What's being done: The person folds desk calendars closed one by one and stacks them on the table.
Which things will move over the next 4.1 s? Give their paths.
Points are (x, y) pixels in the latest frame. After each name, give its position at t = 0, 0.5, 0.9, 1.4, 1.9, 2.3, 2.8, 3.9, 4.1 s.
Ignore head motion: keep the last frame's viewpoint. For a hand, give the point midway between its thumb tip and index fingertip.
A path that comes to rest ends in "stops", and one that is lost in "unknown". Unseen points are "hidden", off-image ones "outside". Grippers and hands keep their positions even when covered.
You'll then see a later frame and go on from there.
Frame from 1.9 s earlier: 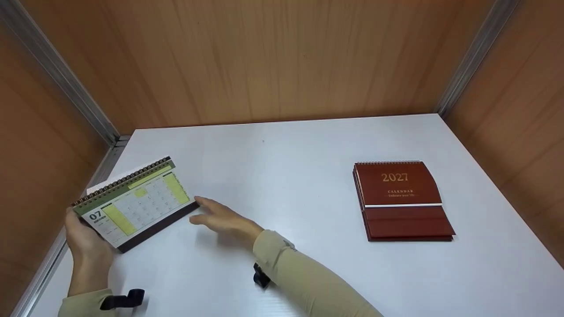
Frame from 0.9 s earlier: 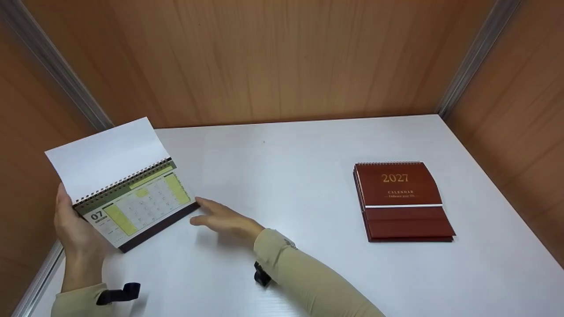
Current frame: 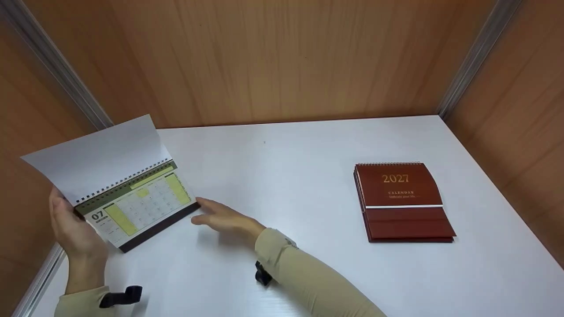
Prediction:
dark brown 2027 desk calendar: (139, 205) (139, 206) (137, 207) (135, 205) (141, 205) (140, 205) (140, 205) (170, 189) hidden
left hand: (58, 185) (60, 190) (63, 193) (71, 195) (79, 195) (79, 197) (82, 198) (113, 179) unknown
right hand: (187, 208) (192, 202) (193, 201) (196, 197) (193, 194) (184, 192) (175, 181) (208, 165) unknown

